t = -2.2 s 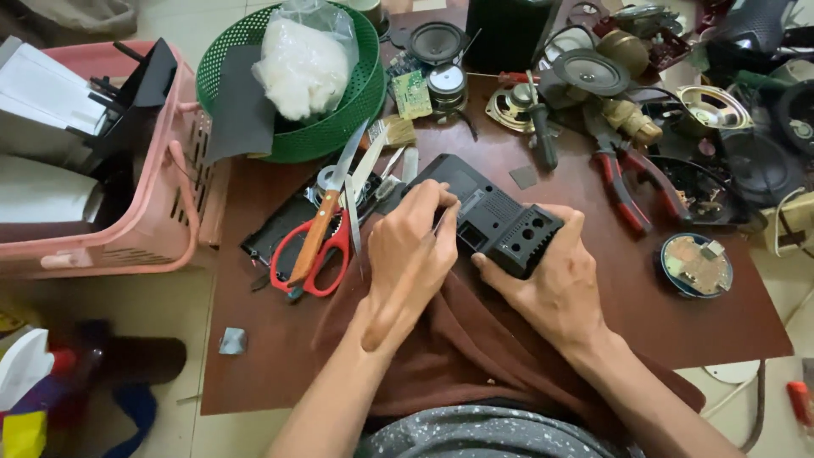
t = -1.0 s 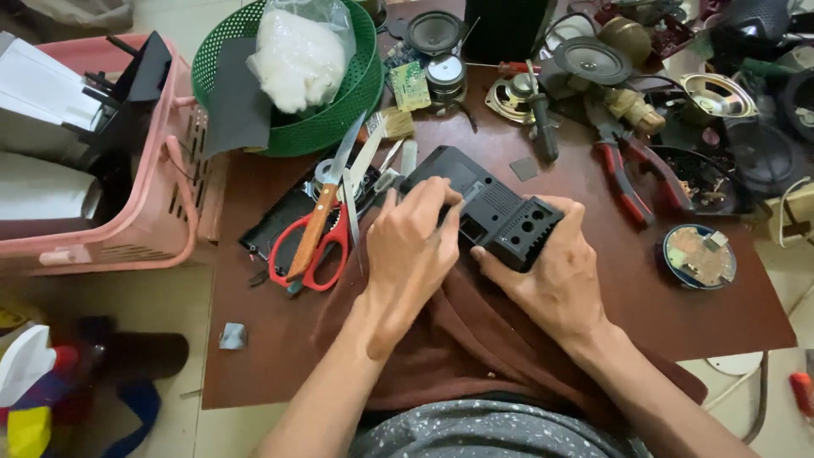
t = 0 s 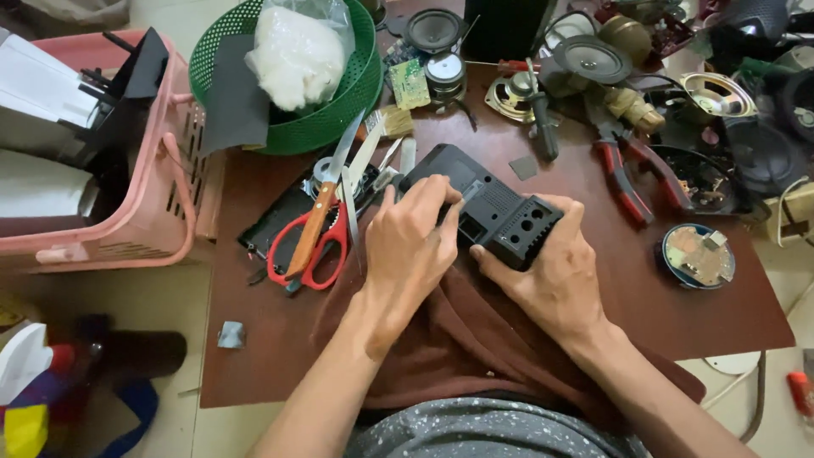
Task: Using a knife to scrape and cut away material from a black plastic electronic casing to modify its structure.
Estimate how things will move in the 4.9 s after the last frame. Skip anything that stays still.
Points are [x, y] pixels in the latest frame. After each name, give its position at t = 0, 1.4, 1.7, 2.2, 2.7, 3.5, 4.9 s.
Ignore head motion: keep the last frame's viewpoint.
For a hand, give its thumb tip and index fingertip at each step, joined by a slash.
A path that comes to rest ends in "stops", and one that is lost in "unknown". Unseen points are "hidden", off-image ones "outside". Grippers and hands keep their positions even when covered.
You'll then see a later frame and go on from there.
black plastic casing: [486, 205] [484, 205] [487, 203] [494, 221] [483, 224] [479, 213] [481, 192]
wooden-handled knife: [407, 280] [403, 274] [329, 222] [332, 225] [401, 289] [358, 233] [402, 244]
left hand: [454, 210]/[451, 206] [449, 197]/[448, 196] [441, 196]/[431, 199] [445, 205]/[433, 206] [448, 205]/[445, 202] [442, 181]/[442, 182] [442, 181]/[439, 178]
right hand: [479, 253]/[538, 207] [478, 256]/[536, 204] [482, 250]/[544, 184] [515, 179]/[525, 157] [461, 207]/[462, 143] [546, 180]/[563, 157] [476, 241]/[530, 194]

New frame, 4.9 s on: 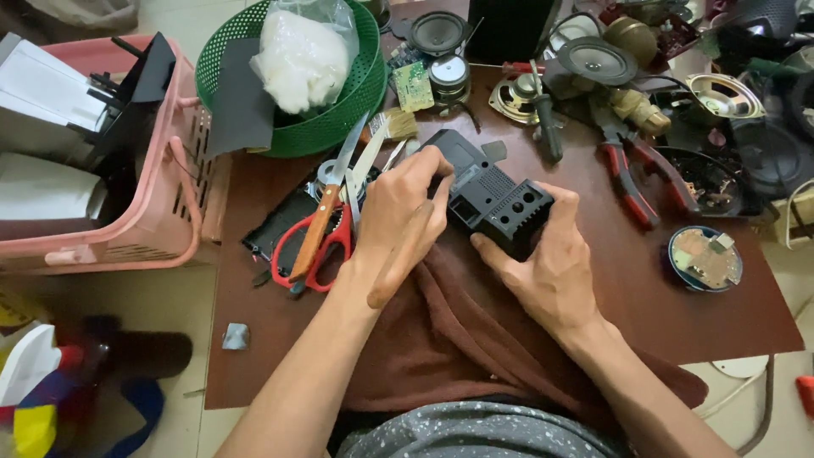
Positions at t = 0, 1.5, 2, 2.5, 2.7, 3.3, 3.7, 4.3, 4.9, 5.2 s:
wooden-handled knife: [407, 244] [390, 251] [395, 255] [395, 257] [399, 258] [384, 251] [388, 253] [389, 262] [390, 255] [390, 252]
left hand: [447, 181]/[444, 179] [450, 185]/[446, 187] [455, 187]/[449, 187] [449, 187]/[446, 190] [446, 186]/[445, 186] [447, 186]/[442, 189] [443, 184]/[443, 184] [448, 190]/[444, 195] [461, 179]/[452, 184] [453, 178]/[449, 182]

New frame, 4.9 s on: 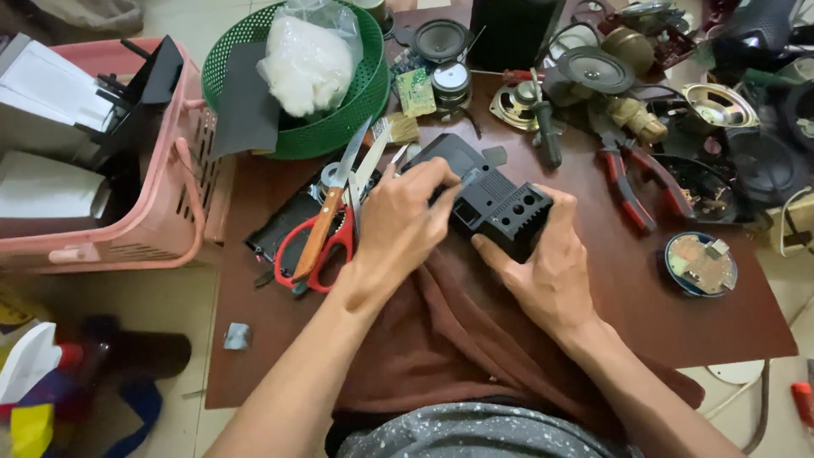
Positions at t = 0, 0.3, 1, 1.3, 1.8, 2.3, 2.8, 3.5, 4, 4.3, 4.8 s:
wooden-handled knife: [392, 257] [392, 255] [408, 258] [397, 259] [407, 263] [398, 257] [400, 256] [398, 252] [397, 252] [388, 244] [385, 262]
left hand: [462, 184]/[453, 189] [454, 182]/[450, 186] [456, 184]/[449, 186] [458, 189]/[453, 192] [459, 190]/[454, 191] [456, 187]/[452, 192] [458, 186]/[452, 187] [460, 185]/[455, 185] [461, 185]/[454, 187] [450, 182]/[448, 182] [443, 183]/[443, 185]

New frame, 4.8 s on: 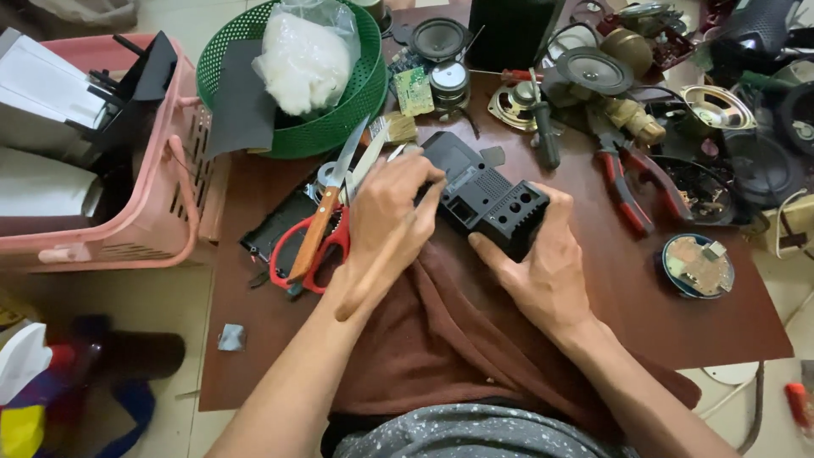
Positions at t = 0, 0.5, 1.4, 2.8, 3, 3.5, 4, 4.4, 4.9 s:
wooden-handled knife: [382, 261] [388, 272] [400, 287] [396, 266] [391, 267] [393, 262] [396, 262] [397, 255] [399, 252]
left hand: [441, 182]/[441, 183] [442, 190]/[446, 185] [431, 201]/[446, 197] [440, 186]/[449, 183] [435, 186]/[448, 184] [440, 181]/[442, 181] [442, 181]/[449, 180] [450, 178]/[450, 176] [446, 178]/[457, 174]

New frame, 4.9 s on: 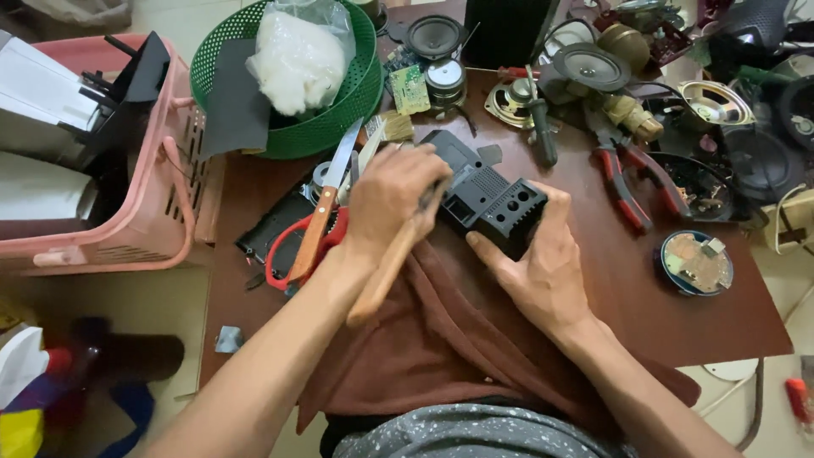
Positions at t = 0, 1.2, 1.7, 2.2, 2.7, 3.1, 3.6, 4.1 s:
wooden-handled knife: [397, 253] [400, 245] [398, 261] [388, 260] [399, 264] [400, 287] [399, 281] [293, 240]
left hand: [443, 178]/[454, 174] [460, 170]/[456, 167] [450, 181]/[458, 174] [442, 181]/[443, 173] [446, 183]/[453, 178] [432, 195]/[428, 191] [487, 221]/[485, 220] [400, 197]/[382, 201]
right hand: [476, 240]/[528, 194] [477, 239]/[530, 193] [476, 238]/[527, 192] [476, 241]/[526, 192] [476, 241]/[526, 195] [477, 239]/[529, 193] [481, 229]/[547, 184] [510, 253]/[559, 193]

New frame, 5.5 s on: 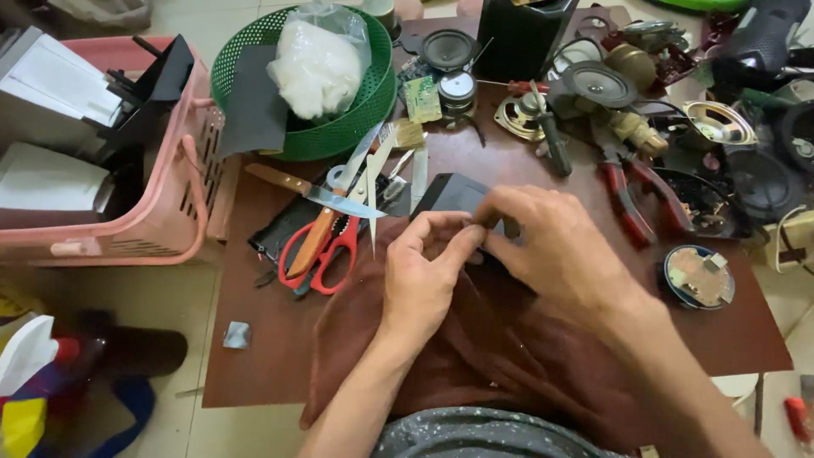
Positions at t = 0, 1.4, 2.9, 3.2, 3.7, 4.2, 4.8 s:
black plastic casing: [458, 198] [458, 198] [458, 198] [458, 198] [458, 198] [458, 198] [529, 225]
small piece of sandpaper: hidden [407, 203] [423, 198] [434, 196] [467, 219] [446, 216] [486, 220]
left hand: [478, 230]/[474, 221] [399, 239]/[404, 221] [399, 247]/[390, 238] [227, 256]/[229, 249] [454, 229]/[456, 221] [438, 225]/[431, 231] [486, 237]/[494, 235]
right hand: [484, 233]/[483, 226] [413, 217]/[413, 199] [420, 203]/[433, 199] [430, 204]/[440, 207] [472, 223]/[461, 221] [597, 215]/[650, 181] [541, 229]/[587, 185]

